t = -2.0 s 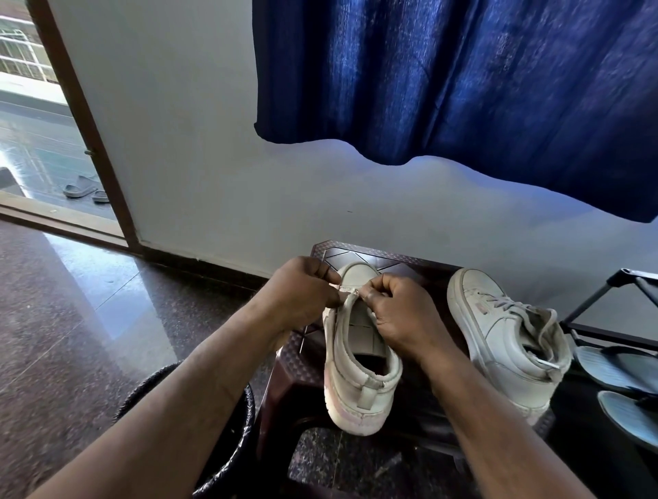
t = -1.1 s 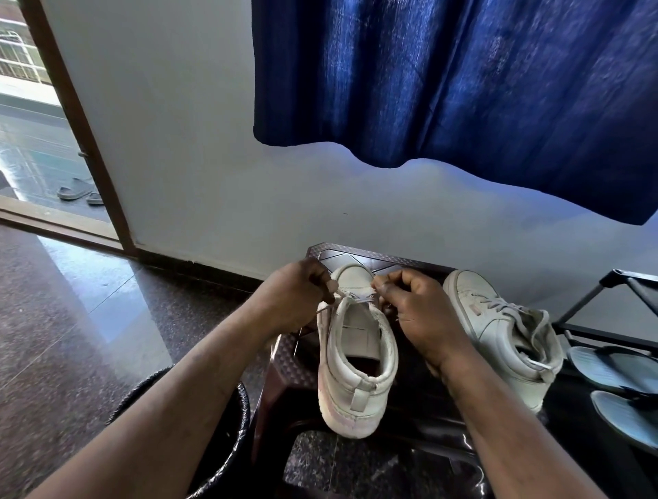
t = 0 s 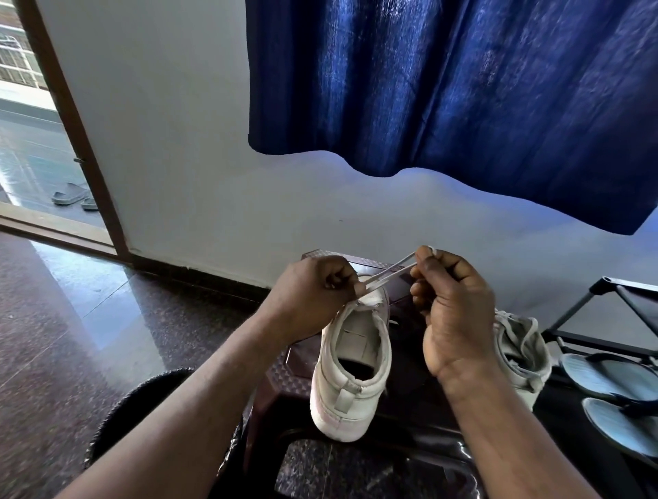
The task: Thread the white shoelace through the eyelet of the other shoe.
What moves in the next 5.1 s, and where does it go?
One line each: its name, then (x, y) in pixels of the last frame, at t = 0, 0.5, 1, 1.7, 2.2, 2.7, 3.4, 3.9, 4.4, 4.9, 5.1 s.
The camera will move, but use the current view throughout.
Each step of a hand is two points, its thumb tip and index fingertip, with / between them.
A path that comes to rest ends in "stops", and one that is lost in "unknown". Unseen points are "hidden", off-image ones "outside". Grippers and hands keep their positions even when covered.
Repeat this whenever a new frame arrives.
white sneaker: (353, 360) (351, 360) (351, 359) (352, 360) (352, 360) (352, 360) (352, 360) (358, 366) (367, 368) stops
white shoelace: (389, 275) (413, 276) (371, 295) (401, 289) (357, 260) (356, 273) (379, 298) (382, 310) (388, 310) stops
left hand: (359, 285)/(350, 291) (371, 274)/(369, 292) (371, 283)/(372, 293) (365, 257)/(372, 253) (303, 261)/(309, 257) (315, 271)/(325, 266) (377, 281)/(373, 295) (370, 293)/(379, 303) (365, 302)/(375, 307) (369, 305)/(376, 308) (380, 306)/(364, 312)
right hand: (419, 252)/(421, 258) (477, 231)/(491, 235) (378, 271)/(375, 301) (418, 250)/(409, 260) (414, 259)/(403, 276) (397, 276)/(388, 291) (383, 285)/(383, 294) (386, 314)/(383, 319) (388, 324)/(387, 320) (386, 307)/(384, 316) (399, 302)/(383, 314)

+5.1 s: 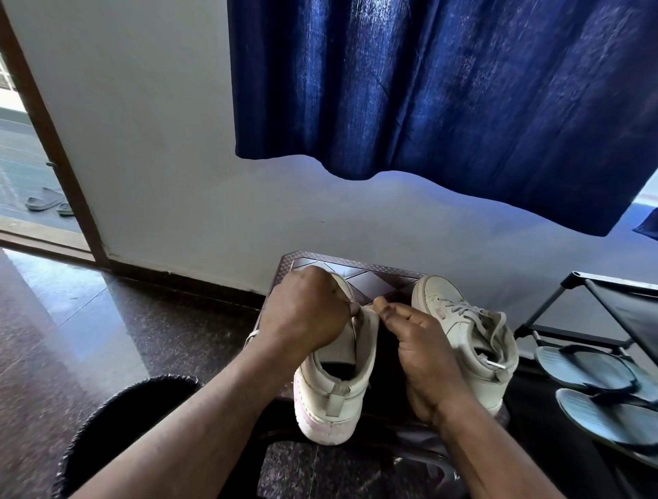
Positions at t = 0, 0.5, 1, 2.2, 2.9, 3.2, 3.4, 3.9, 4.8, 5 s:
white sneaker: (337, 366) (336, 365) (335, 364) (326, 371) stops
white shoelace: (364, 309) (372, 304) (372, 303) (335, 307) (309, 301) (315, 292) (317, 292) (317, 294) (316, 305) (317, 306)
left hand: (355, 305)/(340, 311) (341, 305)/(351, 308) (349, 305)/(346, 295) (318, 297)/(332, 290) (310, 254)/(316, 241) (307, 238)/(313, 224) (303, 235)/(308, 220) (305, 231)/(308, 215) (333, 266)/(334, 251) (335, 267)/(335, 252)
right hand: (373, 301)/(358, 312) (387, 296)/(381, 302) (383, 287)/(383, 309) (349, 304)/(358, 329) (357, 317)/(366, 328) (347, 306)/(352, 293) (345, 318)/(344, 318) (358, 338)/(360, 335) (366, 343)/(369, 337) (347, 333)/(343, 315)

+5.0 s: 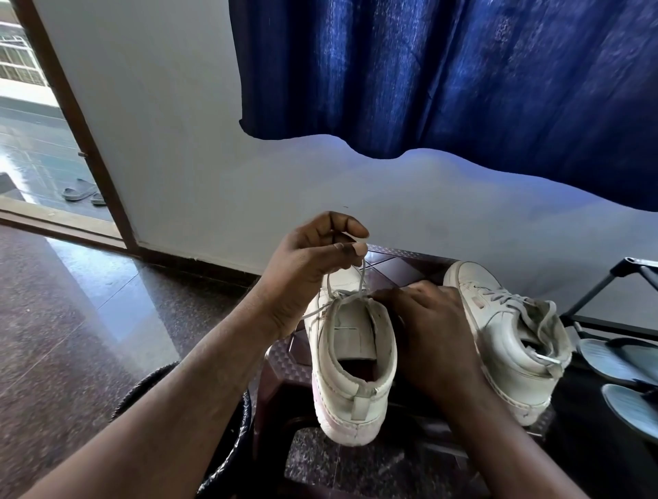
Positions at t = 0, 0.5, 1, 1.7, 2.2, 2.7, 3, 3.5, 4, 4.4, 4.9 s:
white shoelace: (347, 291) (353, 291) (365, 296) (354, 296) (351, 297) (365, 297) (390, 265) (419, 235) (420, 248) (415, 241) (413, 249)
left hand: (366, 250)/(366, 235) (363, 276)/(365, 262) (356, 293)/(363, 290) (342, 291)/(326, 310) (325, 296)/(318, 309) (330, 300)/(329, 299) (375, 246)/(373, 258) (368, 258)/(368, 270) (400, 239)/(400, 249) (391, 247)/(380, 254) (388, 247)/(386, 260)
right hand: (377, 320)/(373, 301) (381, 318)/(384, 314) (392, 320)/(399, 321) (385, 292)/(381, 311) (369, 296)/(373, 309) (386, 282)/(387, 272) (416, 230)/(416, 220) (495, 204)/(497, 191) (433, 228)/(434, 224) (444, 230)/(442, 223) (446, 232)/(441, 225)

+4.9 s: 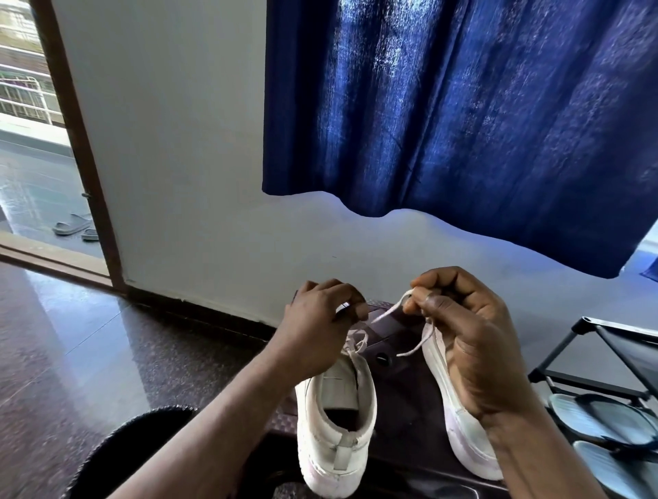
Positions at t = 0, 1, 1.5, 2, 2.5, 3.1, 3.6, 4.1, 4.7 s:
white shoelace: (392, 309) (384, 316) (317, 337) (315, 341) (320, 339) (305, 355) (332, 343) (345, 335) (346, 336)
left hand: (370, 305)/(369, 316) (363, 319)/(340, 326) (323, 358)/(310, 369) (309, 353)/(316, 363) (311, 350)/(316, 357) (277, 349)/(277, 348) (271, 373)/(268, 377) (285, 364)/(277, 371) (287, 363)/(285, 373)
right hand: (418, 296)/(414, 290) (413, 295)/(417, 269) (329, 355)/(327, 344) (325, 356)/(327, 350) (333, 354)/(343, 356) (333, 343)/(344, 343) (362, 318)/(366, 307) (388, 300)/(392, 290) (383, 309)/(384, 298)

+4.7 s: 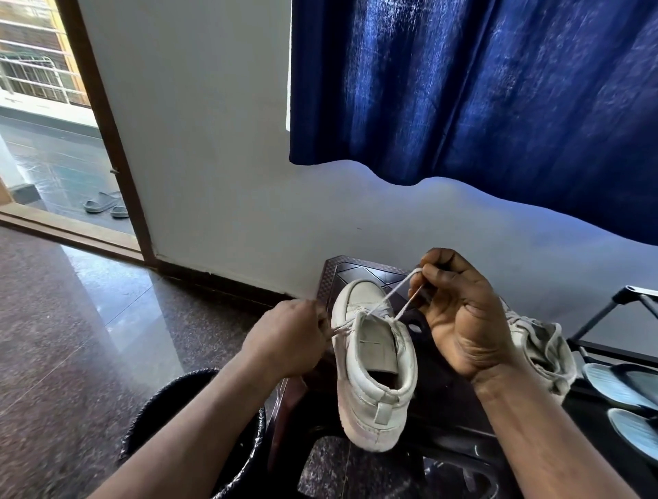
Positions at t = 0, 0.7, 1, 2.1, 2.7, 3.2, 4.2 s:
white shoelace: (385, 300) (353, 319) (360, 313) (352, 317) (370, 302) (428, 279) (394, 294)
left hand: (325, 327)/(323, 336) (323, 335)/(322, 336) (348, 321)/(339, 327) (338, 312)/(341, 310) (360, 282)/(367, 269) (388, 292)/(381, 311) (369, 279)/(374, 281)
right hand: (425, 273)/(426, 261) (379, 307)/(380, 293) (378, 312)/(377, 297) (376, 299)/(371, 302) (378, 287)/(375, 289) (491, 241)/(493, 243) (429, 261)/(428, 282)

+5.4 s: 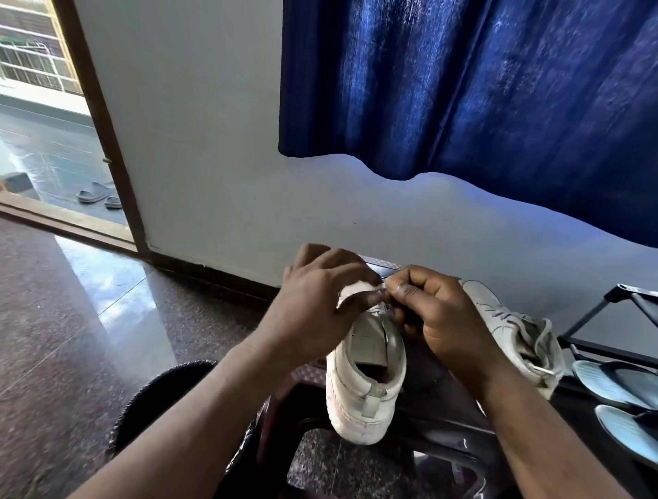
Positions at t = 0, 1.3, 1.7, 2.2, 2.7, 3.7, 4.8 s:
white shoelace: (383, 295) (392, 317) (392, 316) (384, 314) (410, 306) (416, 303) (424, 303)
left hand: (383, 293)/(378, 283) (382, 298)/(375, 301) (385, 305)/(384, 309) (387, 305)/(379, 309) (385, 311)/(380, 325) (378, 305)/(375, 314) (381, 302)/(371, 312)
right hand: (387, 282)/(385, 299) (387, 320)/(397, 332) (403, 332)/(397, 326) (405, 315)/(388, 317) (429, 301)/(427, 300) (446, 276)/(452, 284) (463, 276)/(455, 289)

